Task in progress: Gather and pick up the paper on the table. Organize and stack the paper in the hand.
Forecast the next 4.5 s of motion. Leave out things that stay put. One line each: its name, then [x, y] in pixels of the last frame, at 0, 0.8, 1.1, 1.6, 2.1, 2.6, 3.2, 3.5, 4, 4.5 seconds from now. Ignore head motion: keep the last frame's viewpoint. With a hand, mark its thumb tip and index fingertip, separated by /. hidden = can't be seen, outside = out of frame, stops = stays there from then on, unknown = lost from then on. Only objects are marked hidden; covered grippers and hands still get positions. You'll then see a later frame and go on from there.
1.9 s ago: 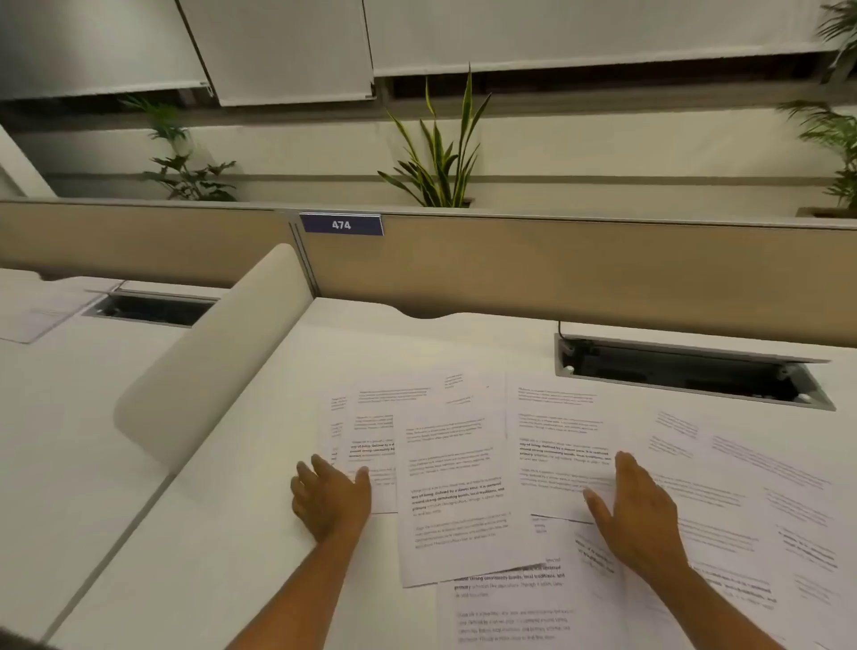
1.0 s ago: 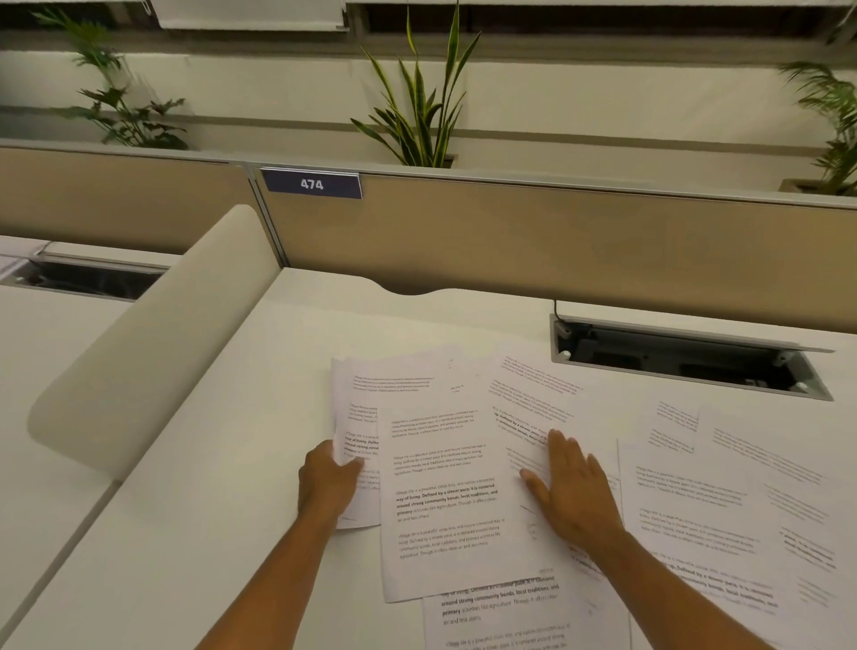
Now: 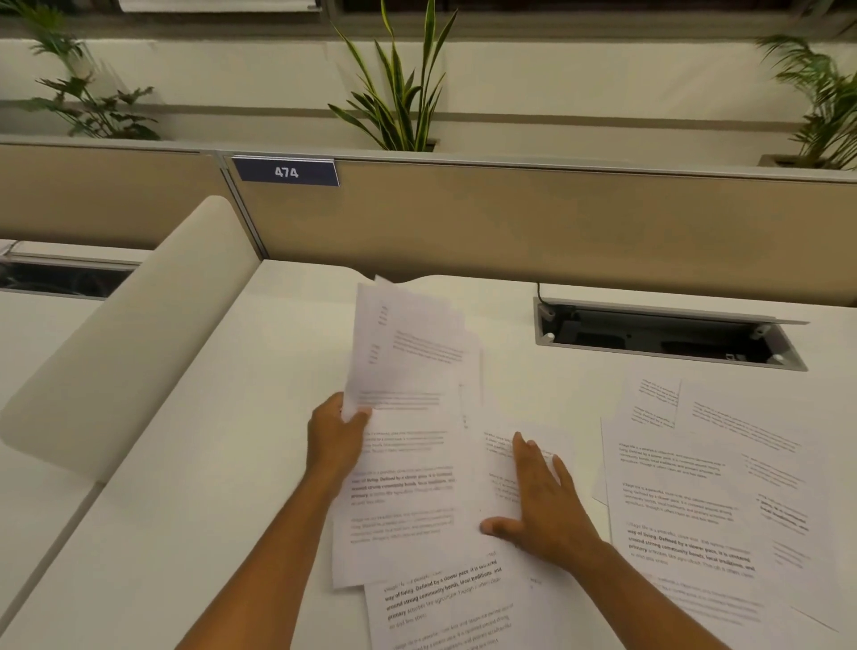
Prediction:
stack of printed paper: [408, 442] [486, 356] [523, 467] [531, 482] [550, 474] [640, 461] [641, 500] [663, 509] [678, 527] [704, 504]
bunch of printed sheets: [449, 610] [449, 610] [449, 610] [449, 610] [449, 610] [452, 569] [450, 547] [480, 556] [492, 531] [541, 461]
left hand: [358, 406]/[361, 402] [412, 385]/[416, 388] [456, 447]/[445, 419] [502, 470]/[488, 432] [497, 514]/[467, 445] [408, 490]/[348, 468] [426, 471]/[414, 462] [481, 468]/[461, 451] [488, 468]/[477, 435] [487, 414]/[473, 406]
right hand: [479, 518]/[519, 435] [565, 369]/[587, 331] [581, 458]/[613, 390] [572, 471]/[582, 428] [589, 491]/[593, 473] [662, 490]/[670, 477] [673, 515]/[678, 504] [696, 529]/[701, 515] [717, 547]/[719, 529] [727, 520]/[720, 499]

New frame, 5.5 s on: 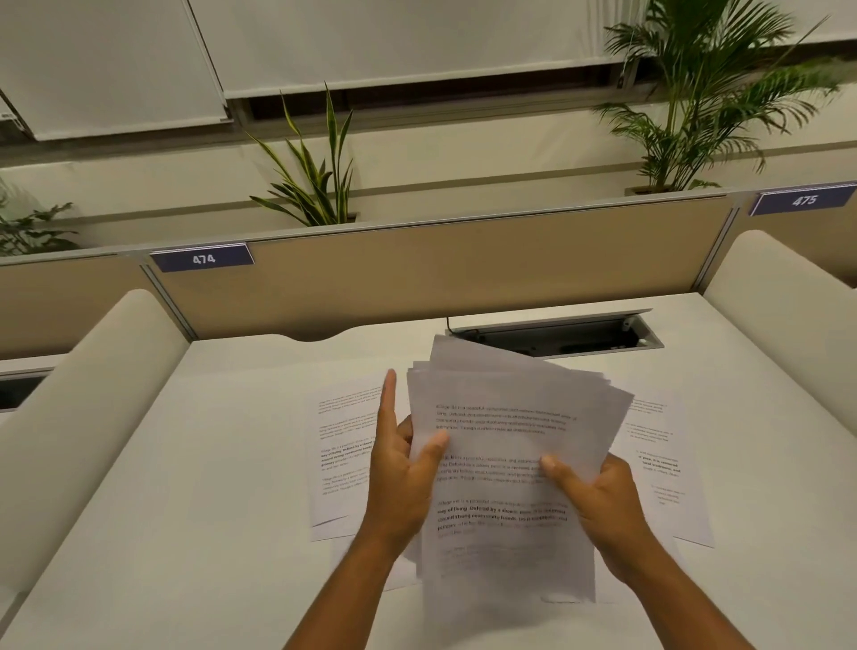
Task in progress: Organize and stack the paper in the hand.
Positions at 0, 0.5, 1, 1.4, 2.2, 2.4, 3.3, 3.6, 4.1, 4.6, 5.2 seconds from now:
stack of printed paper: [509, 476] [509, 484] [510, 501] [517, 493] [540, 478] [536, 485] [551, 490] [521, 517] [492, 512] [512, 493] [545, 494]
bunch of printed sheets: [348, 456] [348, 456] [348, 456] [348, 456] [366, 451] [377, 449] [375, 424] [441, 462] [468, 479] hidden hidden
printed paper sheet: [341, 552] [341, 552] [341, 552] [341, 552] [341, 552] [341, 552] [341, 552] [341, 552] [341, 552] [341, 552] [421, 504]
left hand: [447, 431]/[407, 379] [441, 474]/[448, 454] [469, 480]/[441, 450] [485, 490]/[469, 459] [370, 504]/[318, 501] [372, 509]/[325, 499] [351, 434]/[352, 414] [388, 504]/[390, 483] [396, 522]/[406, 506] [421, 518]/[406, 510] [401, 514]/[362, 498]
right hand: [546, 458]/[545, 440] [535, 491]/[548, 456] [542, 506]/[547, 462] [542, 507]/[552, 463] [568, 510]/[566, 500] [569, 513]/[566, 504] [583, 519]/[576, 493] [535, 507]/[523, 491] [561, 466]/[535, 462] [553, 509]/[546, 479] [586, 510]/[581, 483]

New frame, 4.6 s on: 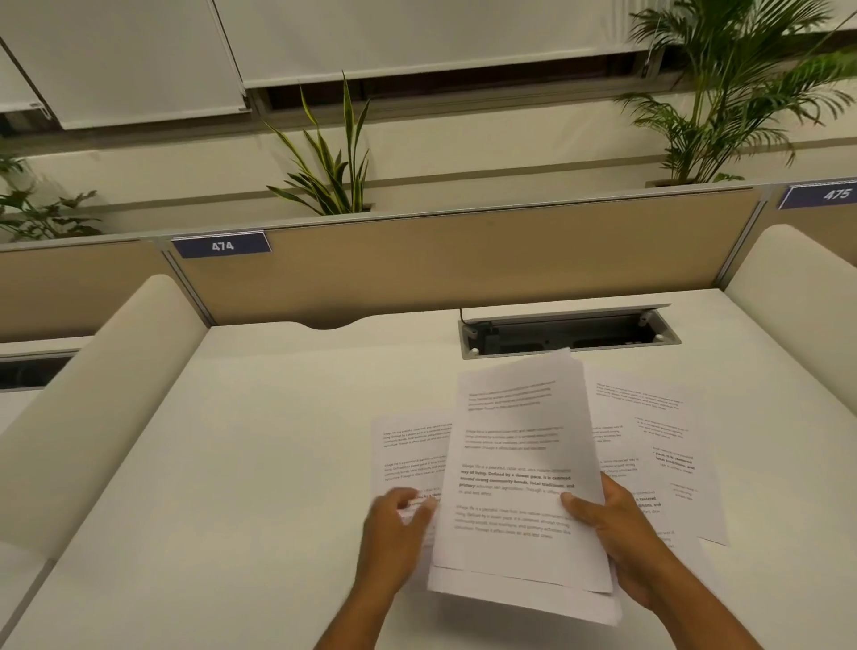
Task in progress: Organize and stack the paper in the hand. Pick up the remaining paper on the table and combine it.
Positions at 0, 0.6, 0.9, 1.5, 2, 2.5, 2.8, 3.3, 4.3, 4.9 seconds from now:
stack of printed paper: [522, 482] [556, 485] [560, 487] [555, 496] [502, 438] [484, 468] [490, 471] [486, 470] [446, 507] [448, 508]
printed paper sheet: [412, 476] [433, 487] [430, 473] [457, 439] [497, 434] hidden hidden hidden hidden hidden
bunch of printed sheets: [649, 462] [649, 462] [649, 462] [649, 462] [649, 462] [649, 462] [649, 462] [649, 462] [640, 443] [623, 438]
left hand: [431, 503]/[417, 495] [412, 499]/[373, 483] [386, 475]/[384, 480] [414, 455]/[422, 446] [440, 456]/[435, 427] [426, 447]/[421, 419] [429, 464]/[433, 440] [428, 486]/[437, 469] [395, 517]/[400, 501] [399, 520]/[406, 502]
right hand: [563, 499]/[558, 470] [597, 501]/[593, 475] [603, 504]/[598, 478] [565, 490]/[561, 468] [549, 459]/[543, 440] [526, 454]/[529, 426] [515, 465]/[522, 438] [531, 498]/[529, 463] [632, 466]/[686, 460] [656, 465]/[656, 452]

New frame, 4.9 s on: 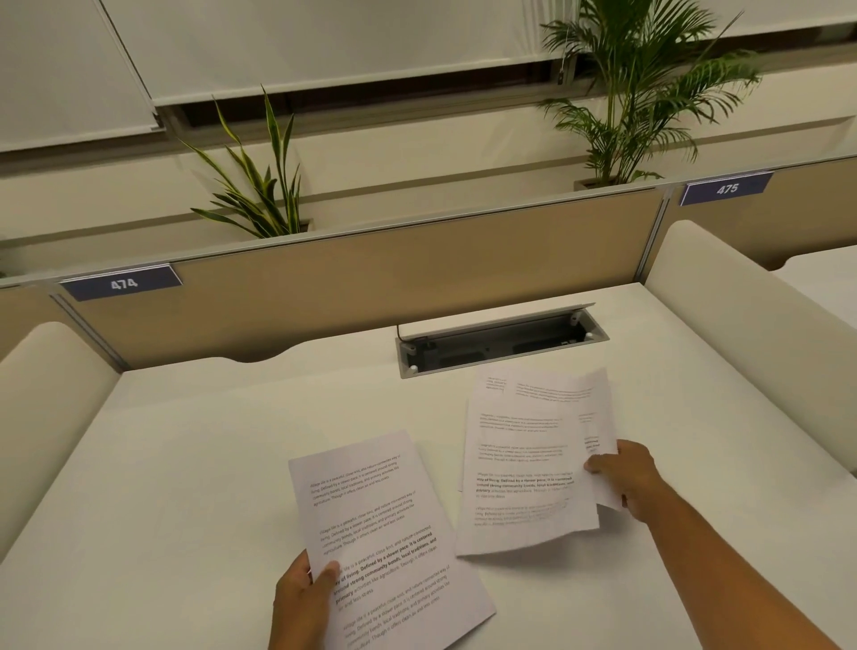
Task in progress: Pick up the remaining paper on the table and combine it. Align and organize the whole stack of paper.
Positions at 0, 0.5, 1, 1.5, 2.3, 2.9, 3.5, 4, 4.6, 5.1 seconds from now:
stack of printed paper: [386, 547] [385, 561] [423, 554] [417, 563] [403, 574] [407, 582] [411, 583] [434, 501] [428, 491] [431, 513]
bunch of printed sheets: [536, 462] [496, 477] [420, 531] [408, 552] hidden hidden hidden hidden hidden hidden
printed paper sheet: hidden hidden [525, 442] [525, 442] [519, 434] [519, 402] [409, 554] [435, 496] hidden hidden
left hand: [333, 569]/[340, 548] [339, 560]/[350, 542] [364, 535]/[366, 518] [353, 547]/[357, 527] [347, 574]/[349, 553] [350, 569]/[353, 545] [365, 549]/[364, 537] [370, 514]/[376, 492] [384, 514]/[377, 476] [402, 517]/[394, 480]
right hand: [589, 469]/[588, 455] [556, 452]/[543, 439] [501, 479]/[483, 488] [488, 501]/[470, 519] [530, 489]/[596, 481] [547, 468]/[549, 450] [460, 595]/[472, 564] [479, 465]/[489, 445] [471, 498]/[477, 443] [458, 511]/[455, 469]

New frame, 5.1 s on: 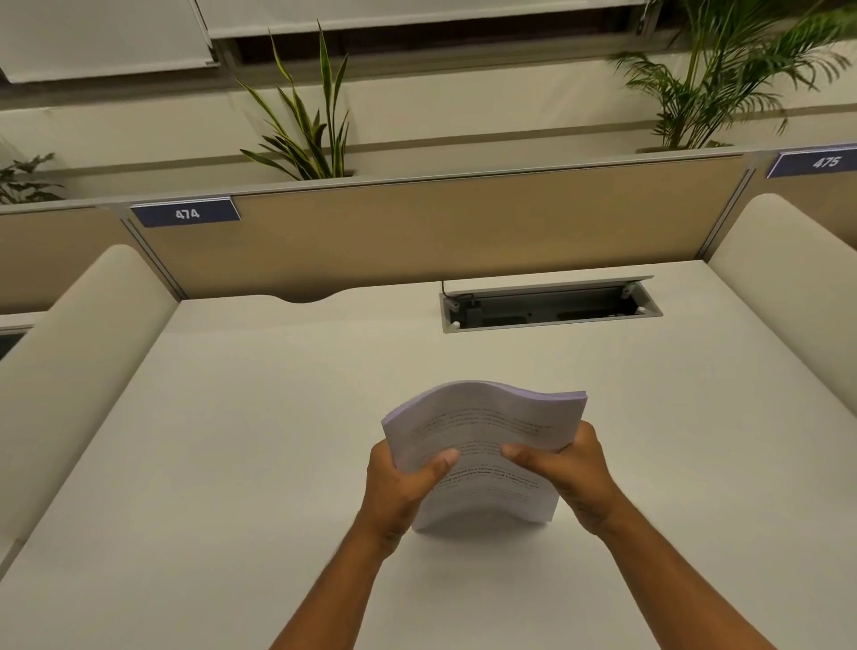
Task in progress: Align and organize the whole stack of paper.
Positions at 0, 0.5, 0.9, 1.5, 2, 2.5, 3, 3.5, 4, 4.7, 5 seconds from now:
stack of printed paper: [482, 453] [487, 456] [488, 437] [481, 457] [486, 463] [484, 476] [505, 426] [479, 428] [480, 458] [482, 467] [482, 469]
left hand: [454, 452]/[448, 419] [455, 456]/[451, 422] [449, 438]/[443, 405] [452, 453]/[444, 423] [444, 457]/[443, 430] [452, 470]/[445, 432] [387, 444]/[378, 440] [406, 414]/[405, 405] [419, 467]/[417, 446] [422, 478]/[418, 453] [424, 474]/[423, 451]
right hand: [509, 454]/[508, 416] [517, 453]/[517, 418] [518, 435]/[520, 395] [506, 451]/[508, 417] [540, 399]/[529, 349] [450, 439]/[439, 418] [539, 374]/[536, 393] [546, 405]/[541, 392] [540, 453]/[535, 436] [549, 431]/[545, 397] [469, 457]/[455, 413]

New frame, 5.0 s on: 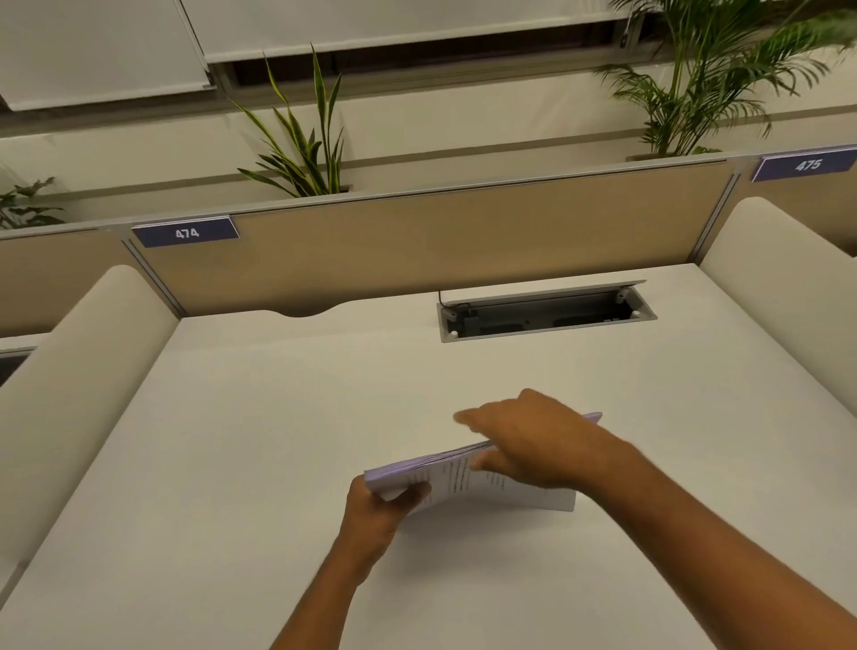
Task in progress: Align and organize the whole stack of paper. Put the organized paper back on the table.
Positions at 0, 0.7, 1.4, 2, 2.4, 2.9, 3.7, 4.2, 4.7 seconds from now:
stack of printed paper: [482, 476] [462, 410] [474, 427] [467, 404] [437, 444] [430, 403] [459, 428] [415, 419] [332, 417]
left hand: [426, 483]/[424, 460] [407, 420]/[417, 408] [416, 453]/[426, 428] [413, 392]/[423, 400] [400, 388]/[405, 342] [369, 428]/[389, 419] [394, 472]/[409, 461] [355, 447]/[339, 426] [266, 442]/[271, 420]
right hand: [469, 463]/[454, 420] [530, 396]/[505, 388] [542, 447]/[528, 431] [513, 327]/[558, 242] [443, 405]/[448, 392] [511, 416]/[495, 431] [520, 474]/[506, 480] [487, 443]/[465, 436] [390, 430]/[369, 430]

